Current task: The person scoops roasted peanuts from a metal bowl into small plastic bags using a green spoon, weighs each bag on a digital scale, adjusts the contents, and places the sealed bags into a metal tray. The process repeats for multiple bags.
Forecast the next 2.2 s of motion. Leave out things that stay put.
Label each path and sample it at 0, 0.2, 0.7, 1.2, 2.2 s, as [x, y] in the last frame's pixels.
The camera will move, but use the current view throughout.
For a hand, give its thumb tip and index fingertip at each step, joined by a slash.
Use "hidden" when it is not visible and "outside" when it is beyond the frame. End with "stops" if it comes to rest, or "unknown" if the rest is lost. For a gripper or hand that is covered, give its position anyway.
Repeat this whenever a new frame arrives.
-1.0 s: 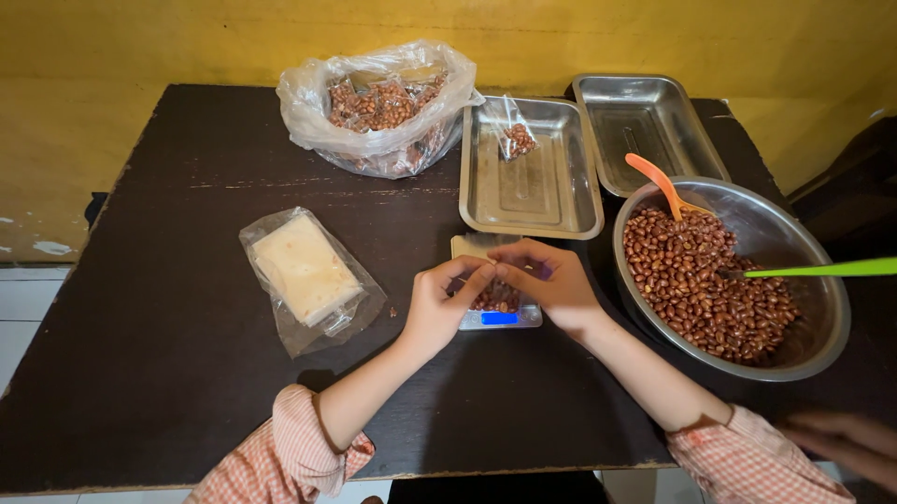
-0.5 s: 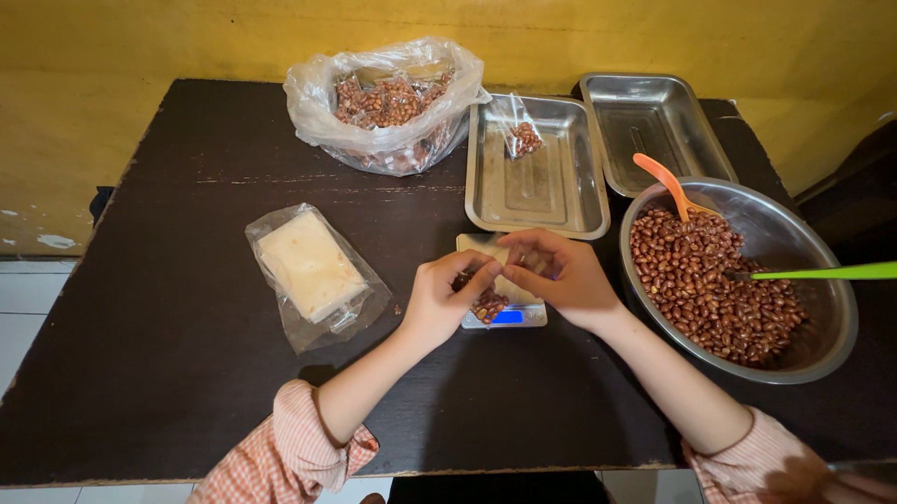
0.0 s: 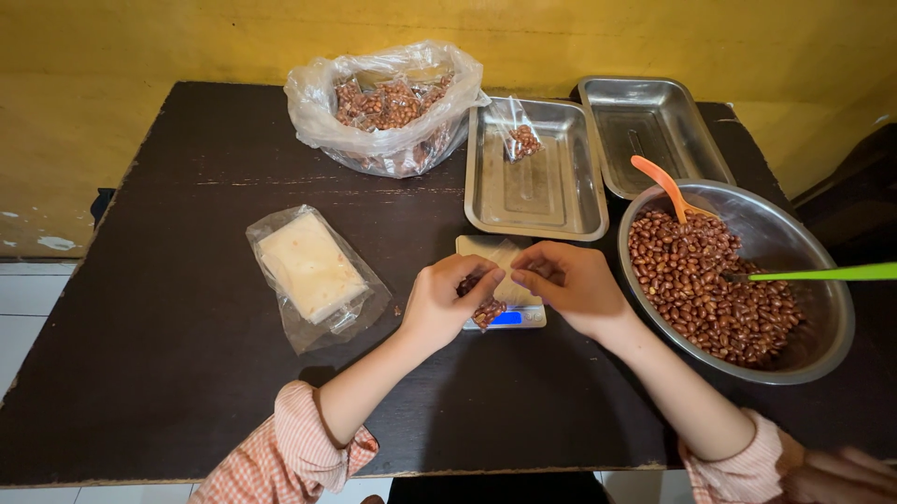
small clear plastic bag of peanuts: [486, 295] [486, 296] [487, 303] [493, 286] [530, 146]
left hand: [497, 272]/[496, 276] [497, 273]/[496, 277] [502, 278]/[497, 284] [492, 261]/[501, 267] [490, 192]/[476, 173]
right hand: [518, 276]/[516, 268] [520, 269]/[516, 264] [547, 266]/[539, 261] [661, 237]/[651, 237] [544, 142]/[542, 138]

